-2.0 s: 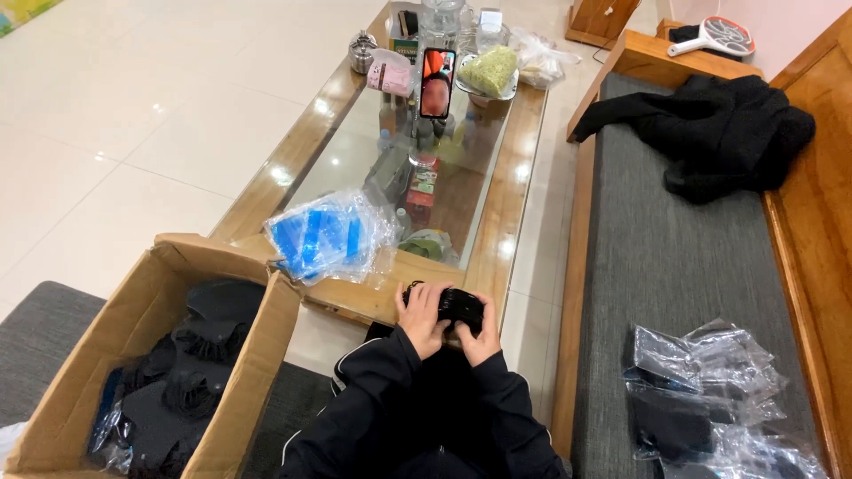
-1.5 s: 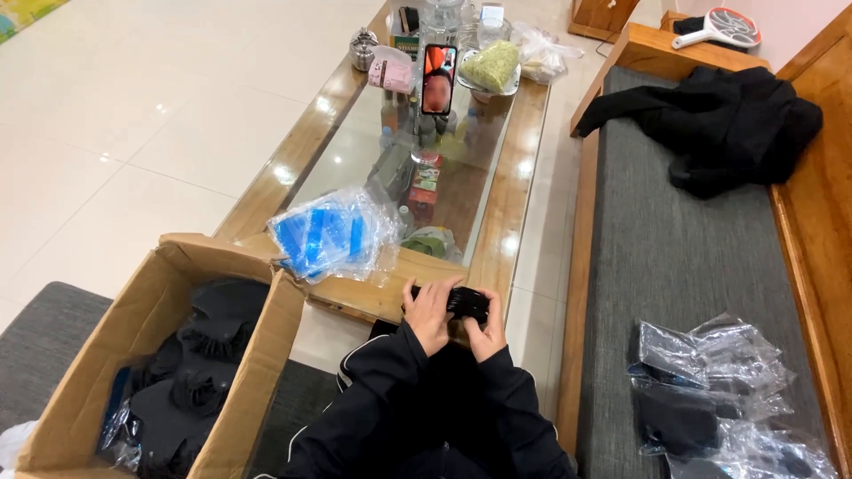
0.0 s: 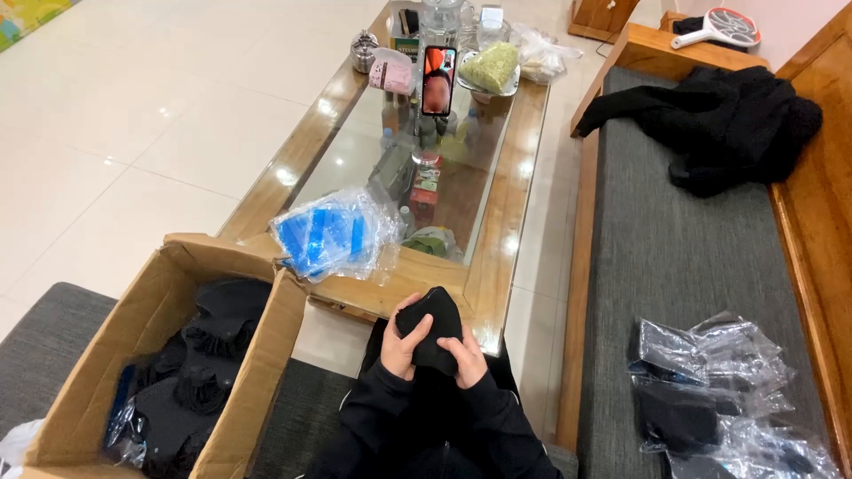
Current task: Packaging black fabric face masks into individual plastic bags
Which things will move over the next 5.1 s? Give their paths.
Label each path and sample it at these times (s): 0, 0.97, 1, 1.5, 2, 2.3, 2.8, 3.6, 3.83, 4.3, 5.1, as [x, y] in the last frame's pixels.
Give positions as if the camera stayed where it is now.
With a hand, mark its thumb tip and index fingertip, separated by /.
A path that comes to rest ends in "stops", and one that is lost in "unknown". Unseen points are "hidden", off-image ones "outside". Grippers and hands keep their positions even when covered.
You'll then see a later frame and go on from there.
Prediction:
stack of black face masks: [431, 327] [466, 315] [465, 314] [457, 316] [430, 319] [370, 315] [362, 299] [461, 330] [496, 331] [522, 332] [496, 330]
clear plastic bag with blue stripes: hidden hidden hidden hidden [329, 238] [337, 235] [326, 230] [386, 266] [405, 271] [434, 291] [434, 294]
left hand: [431, 318]/[416, 296] [399, 276]/[382, 254] [393, 271]/[376, 248] [372, 268]/[370, 260] [332, 254]/[336, 254] [337, 250]/[342, 255] [296, 218]/[306, 223] [333, 242]/[331, 229] [375, 264]/[363, 240] [448, 334]/[449, 321] [448, 315]/[445, 314]
right hand: [437, 338]/[443, 325] [465, 321]/[472, 310] [465, 321]/[473, 310] [458, 324]/[465, 319] [428, 331]/[440, 315] [369, 323]/[362, 258] [362, 300]/[365, 249] [473, 356]/[475, 332] [511, 337]/[511, 323] [532, 335]/[540, 339] [500, 338]/[510, 327]

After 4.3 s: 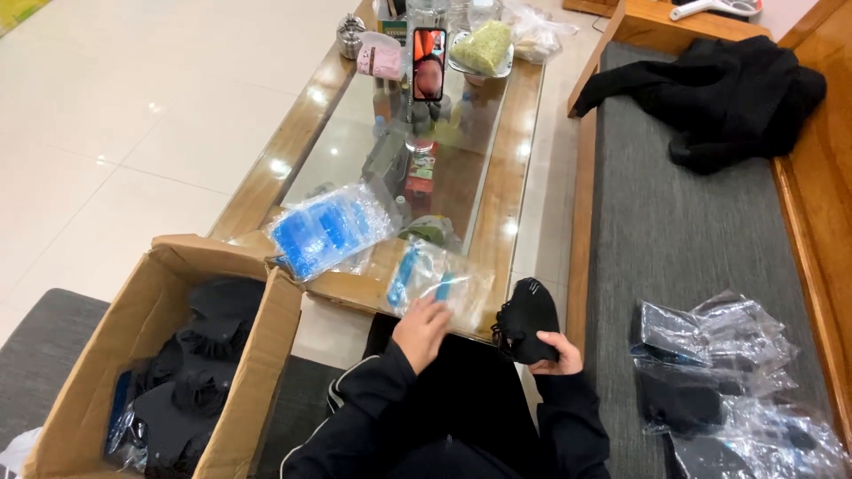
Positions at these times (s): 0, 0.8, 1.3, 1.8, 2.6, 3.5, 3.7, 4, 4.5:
stack of black face masks: [527, 321] [501, 320] [489, 322] [492, 324] [487, 321] [464, 313] [462, 308] [470, 323] [469, 322]
clear plastic bag with blue stripes: [437, 282] [436, 285] [433, 280] [448, 270] [465, 290] [449, 291] [453, 291] [452, 306] [462, 317]
left hand: [451, 326]/[453, 312] [452, 305]/[448, 305] [461, 314]/[458, 313] [470, 322]/[477, 295] [459, 323]/[410, 281] [471, 336]/[464, 326] [478, 345]/[470, 330] [450, 322]/[439, 293] [443, 329]/[442, 308]
right hand: [538, 324]/[546, 328] [504, 328]/[514, 317] [491, 325]/[500, 307] [490, 335]/[501, 301] [499, 314]/[510, 313] [476, 328]/[488, 303] [477, 324]/[489, 303] [486, 338]/[498, 308] [482, 332]/[494, 306]

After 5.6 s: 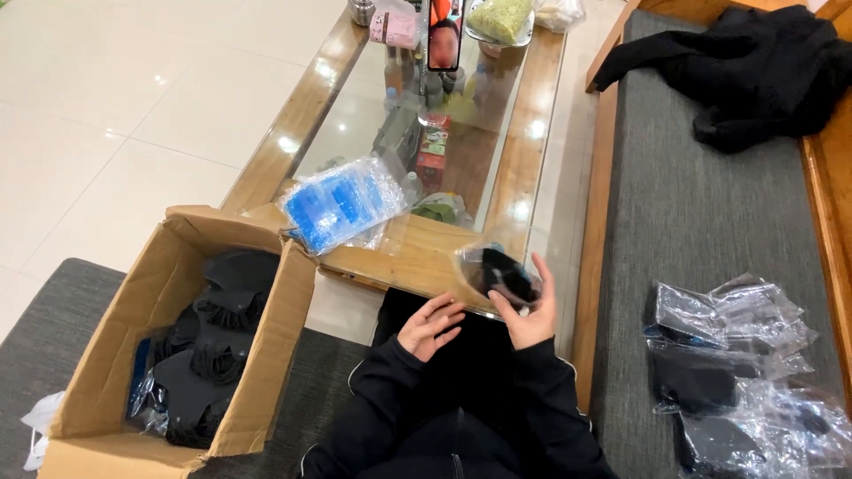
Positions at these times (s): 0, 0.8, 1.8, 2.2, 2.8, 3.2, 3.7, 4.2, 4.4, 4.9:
stack of black face masks: [501, 277] [521, 282] [698, 476] [658, 431] stops
clear plastic bag with blue stripes: [497, 275] [522, 280] [701, 473] [660, 428] stops
stack of black face masks: hidden hidden hidden hidden [217, 292] [250, 272] [250, 270] [239, 250] [168, 221] [434, 268]
left hand: [450, 319]/[451, 295] [447, 318]/[449, 296] [441, 318]/[448, 301] [433, 326]/[441, 310] [137, 346]/[132, 326] [222, 270]/[200, 269] [248, 264]/[210, 278] [239, 250]/[206, 250] [161, 225]/[122, 236] [427, 276]/[426, 255]
right hand: [492, 294]/[537, 254] [503, 296]/[528, 277] [697, 471]/outside [682, 395]/[725, 393] [451, 349]/[445, 340] [451, 346]/[446, 338] [447, 346]/[443, 339] [446, 343]/[442, 335] [446, 344]/[442, 335] [435, 308]/[466, 254]

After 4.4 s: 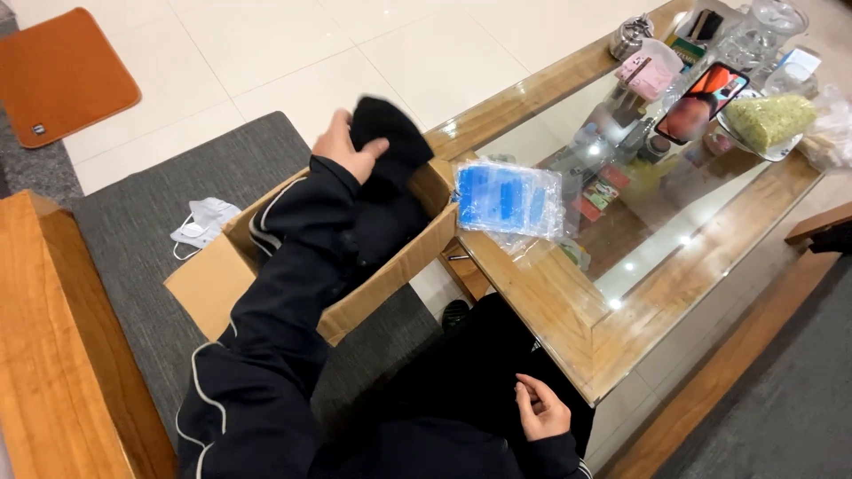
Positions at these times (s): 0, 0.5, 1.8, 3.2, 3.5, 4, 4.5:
stack of black face masks: [389, 140] [561, 317] [567, 335] [534, 311] [531, 311] [513, 316] [512, 317]
black fabric face mask: hidden hidden hidden hidden hidden [558, 328] [590, 341]
left hand: [384, 140]/[354, 131] [556, 320]/[570, 303] [553, 332]/[590, 320] [544, 335]/[525, 308] [542, 334]/[526, 307] [529, 347]/[518, 321] [522, 341]/[518, 321]
right hand: [520, 386]/[519, 376] [544, 352]/[607, 328] [575, 353]/[592, 336] [558, 350]/[595, 333] [550, 349]/[563, 337] [572, 350]/[580, 352] [600, 362]/[620, 365]

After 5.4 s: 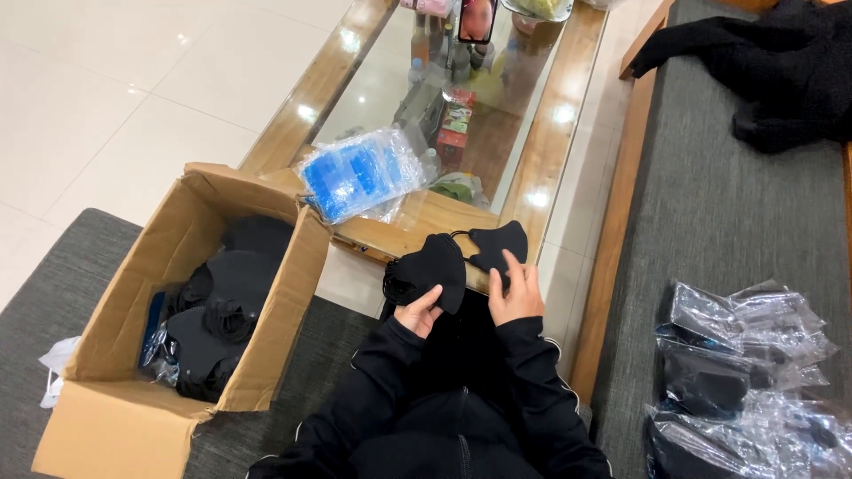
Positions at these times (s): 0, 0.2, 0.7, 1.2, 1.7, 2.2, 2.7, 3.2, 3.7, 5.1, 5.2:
black fabric face mask: hidden hidden hidden [438, 273] [494, 249] [501, 245] stops
black fabric face mask: hidden hidden hidden hidden hidden hidden hidden hidden hidden [439, 281] [455, 271]
right hand: [495, 270]/[504, 253] [472, 273]/[473, 258] [452, 272]/[451, 260] [458, 285]/[460, 277] [501, 268]/[508, 268] [516, 263]/[518, 262] [510, 268]/[528, 254] [502, 272]/[515, 258] [458, 288]/[473, 255] [463, 285]/[467, 276] [481, 274]/[485, 271]

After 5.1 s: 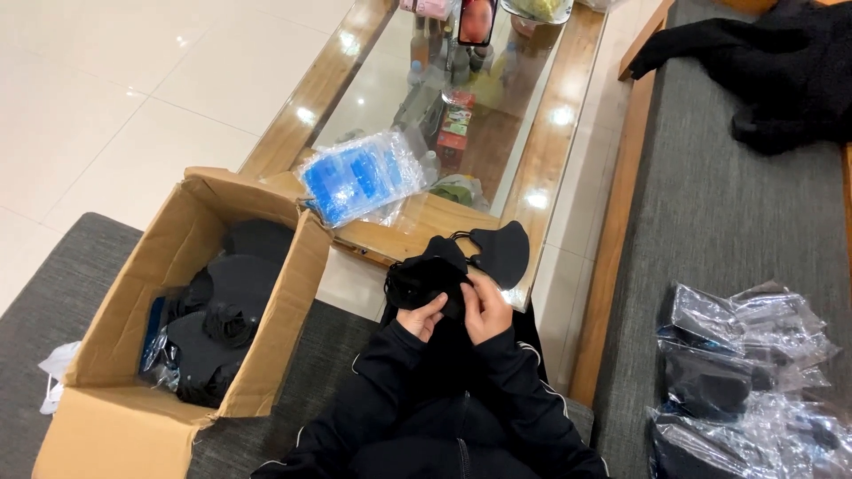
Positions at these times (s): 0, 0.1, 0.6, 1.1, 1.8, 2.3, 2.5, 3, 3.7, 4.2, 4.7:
black fabric face mask: [438, 282] [454, 272] [501, 248] stops
right hand: [462, 286]/[466, 277] [480, 275]/[484, 272] [518, 262]/[527, 256] [517, 259]/[536, 247] [457, 304]/[478, 275] [457, 303]/[479, 273] [456, 305]/[477, 273] [455, 307]/[476, 273] [461, 298]/[473, 272] [469, 285]/[471, 262] [458, 296]/[458, 289]

